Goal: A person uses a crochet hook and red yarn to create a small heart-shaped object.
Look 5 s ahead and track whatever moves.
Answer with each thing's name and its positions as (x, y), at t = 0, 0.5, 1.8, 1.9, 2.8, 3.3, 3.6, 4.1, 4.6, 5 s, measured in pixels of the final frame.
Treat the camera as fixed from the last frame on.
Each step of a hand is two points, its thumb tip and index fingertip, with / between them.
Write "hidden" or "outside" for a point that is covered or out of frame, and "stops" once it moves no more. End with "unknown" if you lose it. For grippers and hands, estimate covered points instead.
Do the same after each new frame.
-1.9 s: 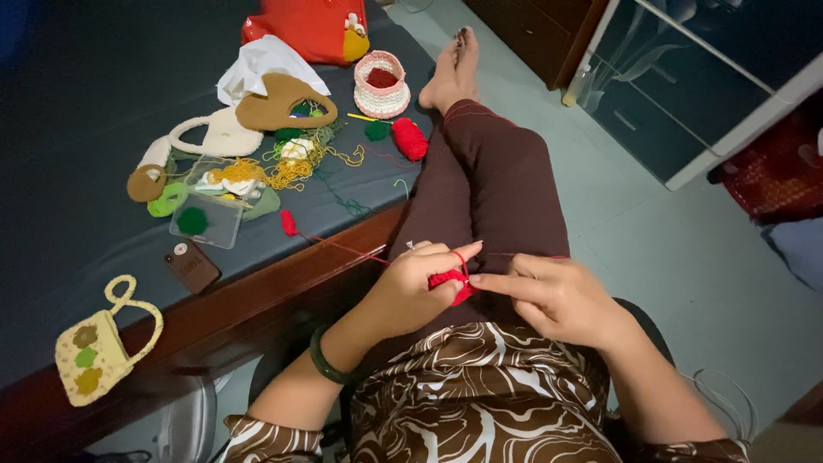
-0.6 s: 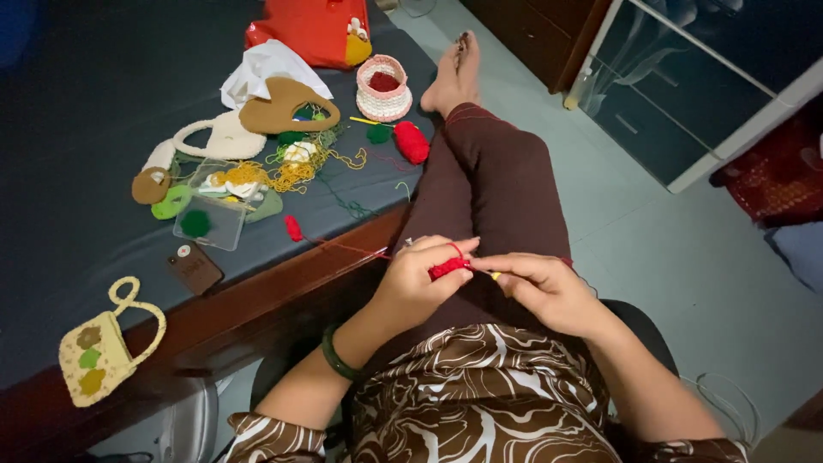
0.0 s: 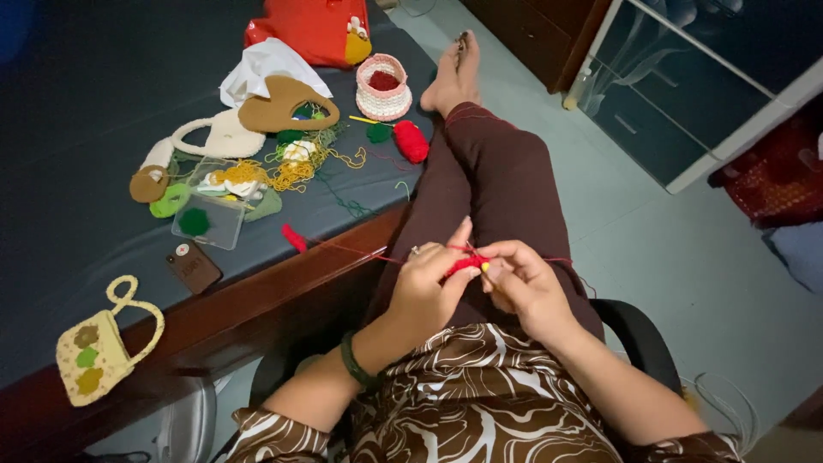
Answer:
red crocheted piece: (464, 266) (455, 280) (463, 288) (459, 278) (454, 285) (467, 274) (445, 264) (462, 279) (444, 240) (462, 289)
yellow-handled crochet hook: (484, 265) (486, 261) (487, 279) (486, 276) (505, 276) (477, 258) (500, 264) (490, 274) stops
left hand: (483, 270)/(476, 261) (457, 277)/(463, 234) (462, 294)/(482, 256) (466, 281)/(475, 259) (464, 282)/(479, 272) (471, 276)/(469, 233) (449, 267)/(466, 239) (465, 284)/(465, 279) (461, 266)/(475, 246) (467, 278)/(469, 233)
right hand: (492, 267)/(482, 249) (504, 272)/(493, 264) (496, 282)/(471, 268) (496, 277)/(474, 261) (511, 287)/(478, 278) (491, 272)/(482, 261) (505, 273)/(477, 259) (499, 279)/(475, 260) (490, 273)/(473, 258) (488, 277)/(485, 263)

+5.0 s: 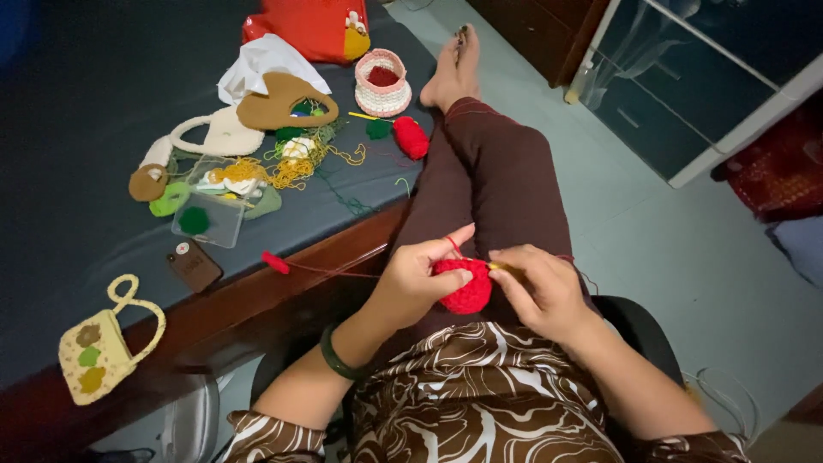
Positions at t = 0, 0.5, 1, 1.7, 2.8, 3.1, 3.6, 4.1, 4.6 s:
red crocheted piece: (464, 286) (453, 282) (460, 281) (474, 263) (453, 291) (454, 287) (458, 286) (454, 290) (448, 300)
left hand: (470, 274)/(471, 229) (452, 279)/(471, 244) (459, 281)/(475, 246) (471, 266)/(479, 258) (461, 283)/(477, 239) (458, 276)/(474, 229) (462, 281)/(473, 227) (457, 281)/(470, 226) (470, 302)/(482, 243)
right hand: (491, 273)/(488, 259) (504, 270)/(496, 266) (499, 275)/(490, 267) (493, 270)/(477, 251) (506, 277)/(493, 271) (507, 278)/(492, 270) (504, 279)/(491, 270) (499, 281)/(492, 278) (506, 284)/(495, 284)

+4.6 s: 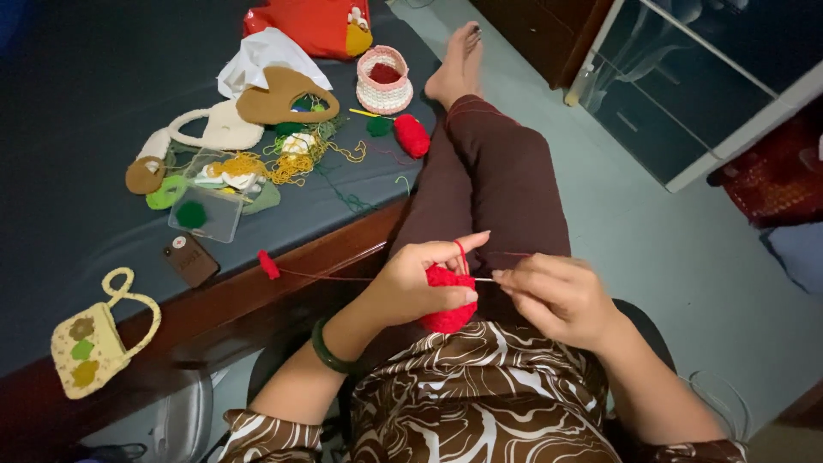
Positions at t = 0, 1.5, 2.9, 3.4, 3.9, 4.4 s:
red crocheted piece: (449, 300) (460, 290) (446, 318) (465, 279) (462, 292) (465, 286)
yellow-handled crochet hook: (489, 279) (488, 267) (490, 287) (487, 272) (504, 262) (499, 270)
left hand: (472, 301)/(484, 242) (470, 266)/(466, 217) (451, 293)/(467, 295) (466, 267)/(476, 222) (463, 270)/(472, 227) (469, 266)/(479, 243)
right hand: (508, 284)/(497, 284) (488, 276)/(483, 250) (506, 290)/(493, 287) (492, 271)/(485, 255) (513, 267)/(500, 245) (502, 276)/(498, 240)

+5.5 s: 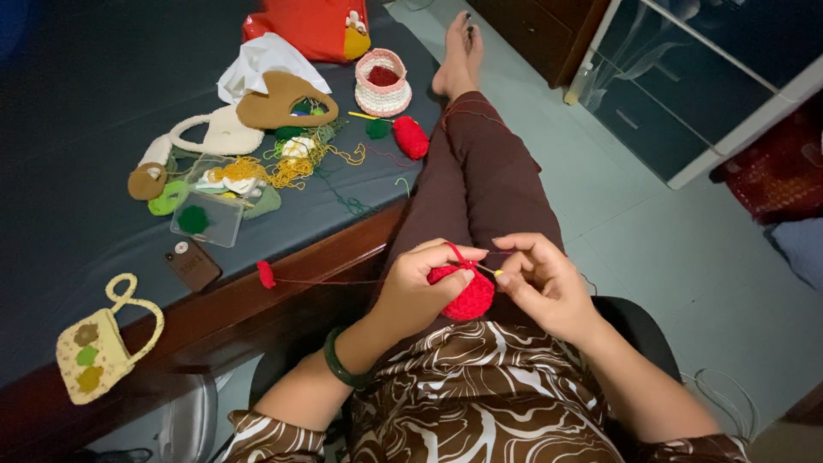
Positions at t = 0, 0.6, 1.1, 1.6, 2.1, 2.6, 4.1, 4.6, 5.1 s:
red crocheted piece: (465, 293) (470, 265) (463, 286) (462, 294) (456, 304) (452, 312) (458, 313) (465, 310) (494, 288)
yellow-handled crochet hook: (496, 273) (488, 282) (497, 269) (507, 267) (507, 272) (503, 273) (491, 281) (481, 272) (521, 272)
left hand: (469, 274)/(481, 256) (466, 268)/(481, 238) (477, 271)/(476, 257) (468, 272)/(469, 225) (460, 280)/(473, 235) (453, 282)/(472, 240) (459, 298)/(483, 256) (469, 299)/(483, 255) (503, 272)/(512, 233)
right hand: (501, 279)/(497, 243) (493, 278)/(485, 255) (500, 278)/(521, 248) (505, 276)/(529, 248) (505, 282)/(519, 252) (504, 280)/(514, 252) (498, 282)/(477, 267) (502, 280)/(480, 269) (501, 280)/(495, 258)

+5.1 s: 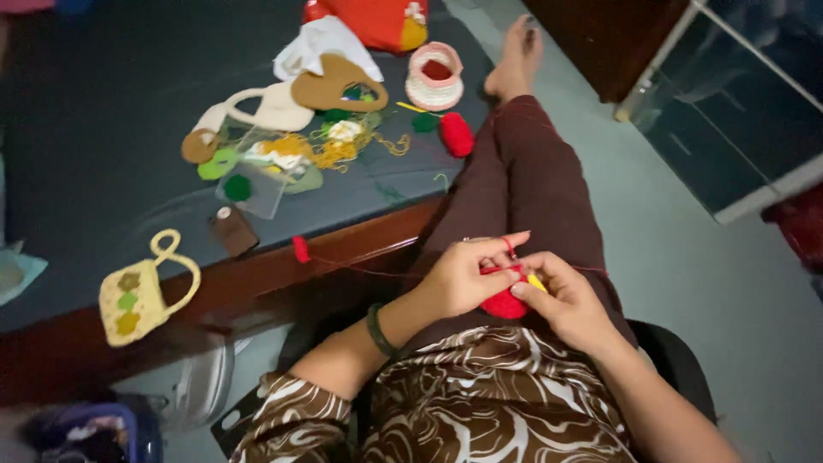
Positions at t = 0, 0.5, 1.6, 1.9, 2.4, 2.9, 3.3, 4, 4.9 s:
red crocheted piece: (505, 295) (545, 244) (502, 370) (509, 374) (515, 347) (539, 341) (523, 268) (513, 267) (506, 259)
yellow-handled crochet hook: (532, 280) (577, 223) (524, 348) (531, 357) (539, 334) (576, 315) (555, 251) (552, 258) (544, 256)
small red yarn bundle: (301, 248) (301, 248) (390, 136) (442, 113) (442, 113) hidden hidden hidden hidden
left hand: (515, 280)/(525, 242) (346, 193)/(334, 185) (384, 147)/(377, 161) (399, 124)/(385, 111) (507, 248)/(508, 258) (539, 297)/(536, 296) (543, 280)/(543, 232) (523, 273)/(533, 222) (519, 260)/(534, 220)
right hand: (512, 287)/(508, 266) (554, 227)/(551, 216) (513, 356)/(502, 348) (520, 363)/(510, 355) (525, 342)/(511, 328) (559, 329)/(541, 317) (552, 265)/(547, 241) (546, 280)/(538, 238) (548, 263)/(533, 246)

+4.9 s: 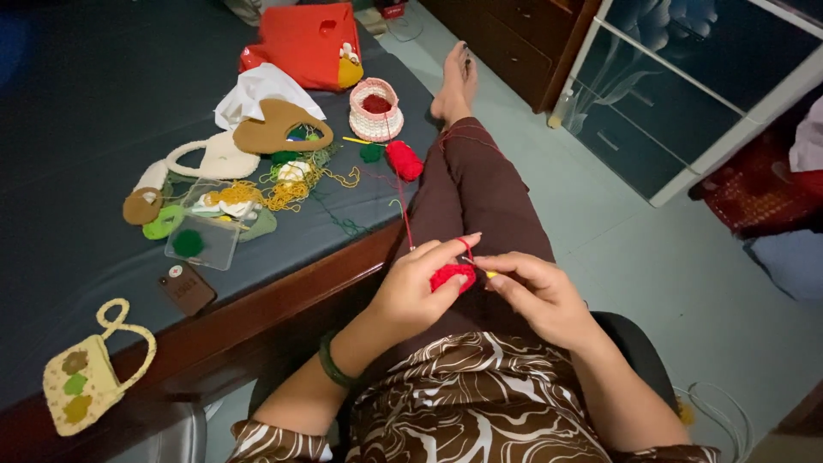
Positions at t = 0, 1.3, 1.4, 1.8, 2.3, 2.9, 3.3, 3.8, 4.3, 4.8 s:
red crocheted piece: (453, 278) (454, 275) (461, 275) (468, 265) (441, 270) (448, 284) (447, 284) (449, 291) (435, 303) (445, 298)
yellow-handled crochet hook: (489, 273) (473, 272) (471, 271) (481, 270) (464, 262) (473, 276) (478, 285) (482, 275) (471, 280) (478, 291)
left hand: (465, 278)/(476, 238) (457, 284)/(478, 256) (456, 281)/(477, 261) (465, 272)/(474, 238) (444, 274)/(465, 248) (450, 288)/(465, 273) (465, 289)/(477, 253) (454, 291)/(464, 252) (428, 291)/(464, 264) (435, 293)/(460, 279)
right hand: (493, 280)/(478, 264) (513, 289)/(481, 275) (511, 289)/(480, 276) (488, 278)/(481, 257) (507, 283)/(476, 268) (496, 288)/(470, 271) (486, 290)/(464, 276) (485, 283)/(487, 263) (491, 291)/(483, 287) (487, 289)/(464, 271)

